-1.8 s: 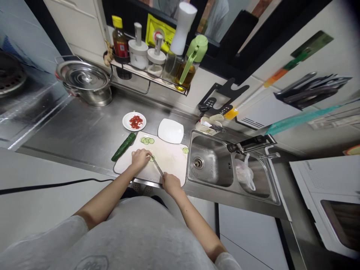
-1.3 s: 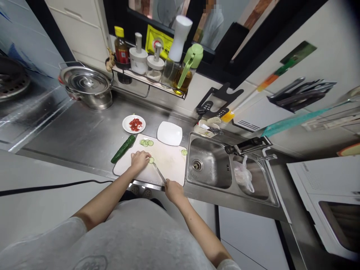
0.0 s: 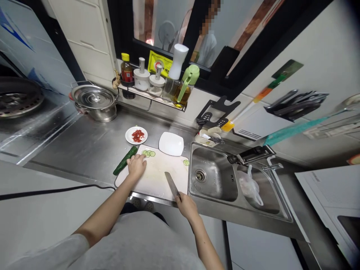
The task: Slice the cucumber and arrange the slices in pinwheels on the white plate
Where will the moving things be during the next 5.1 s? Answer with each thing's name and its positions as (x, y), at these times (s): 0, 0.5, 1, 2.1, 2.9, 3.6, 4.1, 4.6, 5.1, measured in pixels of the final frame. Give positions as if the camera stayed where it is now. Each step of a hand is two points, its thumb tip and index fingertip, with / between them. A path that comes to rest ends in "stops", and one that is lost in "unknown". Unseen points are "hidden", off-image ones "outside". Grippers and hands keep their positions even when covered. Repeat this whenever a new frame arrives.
kitchen knife: (172, 186) (173, 188) (171, 187) (161, 183) (160, 181) (161, 183) (169, 188) (174, 186) (173, 184)
cucumber slice: hidden (153, 153) (154, 168) (153, 172) (153, 172) (153, 171) (154, 171) (140, 166) hidden
left hand: (144, 160)/(145, 157) (152, 154)/(153, 152) (152, 165)/(153, 164) (150, 168)/(153, 167) (150, 168)/(153, 168) (150, 169)/(153, 168) (152, 170)/(153, 168) (139, 164)/(141, 162) (152, 153)/(154, 152)
right hand: (177, 196)/(176, 199) (177, 199)/(176, 201) (175, 197)/(175, 200) (167, 193)/(167, 194) (166, 190)/(165, 190) (169, 195)/(168, 194) (175, 200)/(175, 201) (178, 196)/(177, 200) (177, 195)/(177, 198)

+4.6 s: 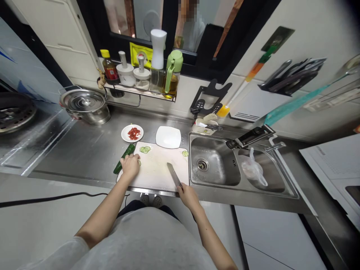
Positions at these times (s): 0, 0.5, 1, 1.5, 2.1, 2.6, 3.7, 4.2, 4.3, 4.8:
kitchen knife: (175, 177) (174, 176) (173, 174) (169, 174) (164, 177) (163, 175) (162, 174) (172, 172) stops
cucumber slice: hidden hidden (147, 149) (155, 165) (155, 165) (155, 165) (154, 165) (156, 166) (155, 166) (139, 163)
left hand: (137, 160)/(139, 159) (150, 148)/(151, 147) (149, 147)/(150, 148) (153, 163)/(155, 162) (151, 164)/(154, 163) (151, 165)/(154, 162) (151, 164)/(154, 162) (153, 165)/(154, 164) (152, 164)/(155, 164) (137, 161)/(139, 161)
right hand: (179, 186)/(179, 189) (178, 185)/(179, 188) (178, 183)/(178, 186) (175, 183)/(176, 186) (171, 185)/(171, 188) (169, 183)/(168, 184) (167, 183)/(168, 184) (176, 180)/(177, 183) stops

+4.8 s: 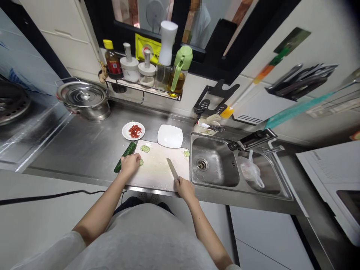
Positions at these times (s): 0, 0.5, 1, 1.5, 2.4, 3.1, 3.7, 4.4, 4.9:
kitchen knife: (173, 171) (174, 171) (174, 170) (174, 170) (166, 178) (163, 175) (162, 173) (170, 174) (175, 172)
cucumber slice: hidden hidden hidden (148, 150) (155, 163) (156, 164) (156, 163) (158, 164) (144, 163)
left hand: (138, 160)/(140, 160) (144, 152)/(144, 147) (149, 147)/(149, 147) (146, 148)/(147, 148) (152, 162)/(155, 161) (152, 162)/(155, 161) (152, 161)/(155, 161) (155, 162)/(156, 161) (142, 160)/(144, 161)
right hand: (177, 180)/(178, 182) (177, 180)/(178, 182) (177, 179)/(178, 182) (178, 180)/(178, 182) (172, 187)/(172, 189) (169, 184)/(168, 185) (168, 183)/(167, 183) (176, 183)/(175, 184) (181, 182)/(178, 184)

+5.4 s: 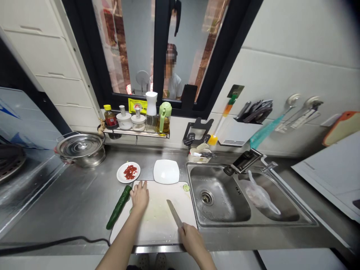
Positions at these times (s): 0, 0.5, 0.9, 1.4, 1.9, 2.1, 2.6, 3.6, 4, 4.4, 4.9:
kitchen knife: (175, 216) (176, 216) (176, 216) (174, 215) (168, 224) (165, 229) (164, 230) (162, 224) stops
cucumber slice: hidden hidden (142, 190) (155, 204) (152, 213) stops
left hand: (146, 190)/(147, 181) (142, 189)/(143, 188) (142, 190)/(142, 189) (155, 205)/(156, 203) (147, 208)/(150, 205) (147, 209)/(151, 206) stops
right hand: (183, 228)/(182, 231) (183, 229)/(181, 232) (183, 229)/(181, 232) (181, 229)/(181, 232) (177, 237)/(177, 240) (174, 242)/(174, 245) (173, 243)/(173, 246) (171, 239)/(170, 239) (170, 238)/(169, 239) (170, 239)/(169, 239) (171, 237)/(172, 239)

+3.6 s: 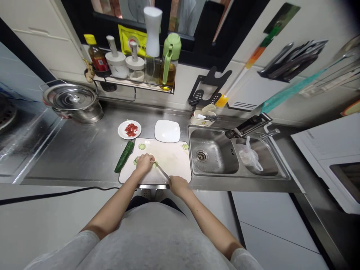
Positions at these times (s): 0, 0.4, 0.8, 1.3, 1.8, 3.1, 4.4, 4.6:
kitchen knife: (163, 172) (162, 172) (162, 171) (164, 172) (176, 169) (175, 169) (167, 171) (166, 171)
cucumber slice: hidden hidden hidden hidden hidden (144, 146) (157, 159) (157, 160)
left hand: (152, 161)/(154, 161) (151, 162)/(154, 161) (150, 161)/(154, 161) (151, 162)/(153, 161) (151, 161)/(153, 161) (142, 146)/(143, 146) (154, 158)/(156, 157) (154, 158)/(156, 157)
right hand: (171, 181)/(170, 182) (170, 181)/(169, 182) (170, 181)/(169, 181) (171, 180)/(171, 182) (179, 178)/(180, 181) (179, 178)/(179, 180) (173, 180)/(173, 182) (174, 179)/(173, 181)

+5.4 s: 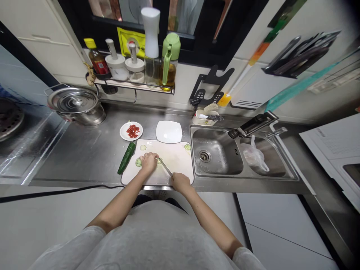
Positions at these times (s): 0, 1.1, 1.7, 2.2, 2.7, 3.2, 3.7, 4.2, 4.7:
kitchen knife: (167, 170) (177, 167) (175, 167) (177, 168) (177, 169) (170, 174) (168, 171) stops
cucumber slice: (159, 161) (161, 161) (142, 159) hidden hidden hidden hidden hidden hidden
cucumber slice: (143, 148) (143, 148) (143, 148) (143, 143) (157, 152) (160, 159) stops
left hand: (156, 159)/(158, 159) (158, 161)/(160, 160) (138, 158)/(142, 156) (143, 144)/(144, 143) (154, 152)/(155, 151) (156, 159)/(158, 157) stops
right hand: (173, 177)/(173, 178) (182, 177)/(183, 179) (179, 176)/(180, 179) (181, 178)/(182, 180) (181, 179)/(181, 182) (176, 183)/(176, 184) (175, 183)/(174, 183) (174, 180)/(172, 179) (175, 180)/(173, 179)

